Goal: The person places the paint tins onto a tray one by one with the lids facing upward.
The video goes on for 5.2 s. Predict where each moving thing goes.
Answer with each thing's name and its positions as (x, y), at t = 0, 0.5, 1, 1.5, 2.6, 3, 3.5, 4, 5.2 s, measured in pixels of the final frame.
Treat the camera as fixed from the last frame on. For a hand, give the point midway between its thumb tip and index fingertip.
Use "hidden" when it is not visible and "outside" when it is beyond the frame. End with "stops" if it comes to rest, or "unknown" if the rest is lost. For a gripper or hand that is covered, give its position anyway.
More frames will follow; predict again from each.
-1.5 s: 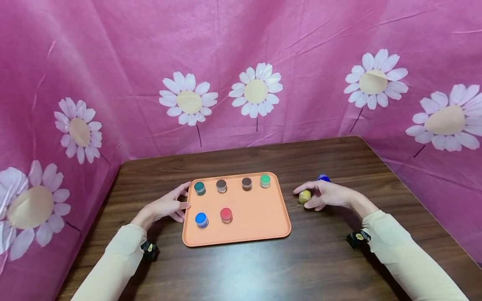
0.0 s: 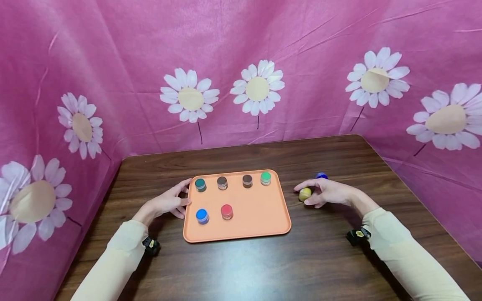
yellow paint tin: (305, 194) (303, 194) (299, 194) (286, 191) (255, 204) (253, 206) stops
right hand: (306, 199) (305, 199) (301, 196) (287, 193) (256, 206) stops

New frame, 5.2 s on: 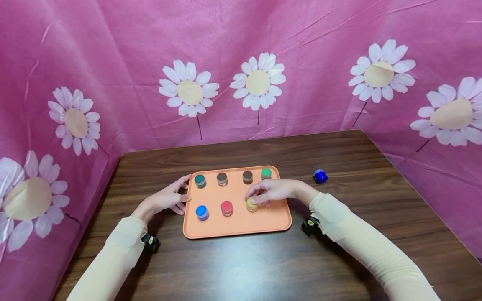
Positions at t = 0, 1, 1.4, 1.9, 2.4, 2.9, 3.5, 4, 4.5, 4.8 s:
right hand: (253, 203) (320, 166) (325, 174) (322, 174) (321, 175) stops

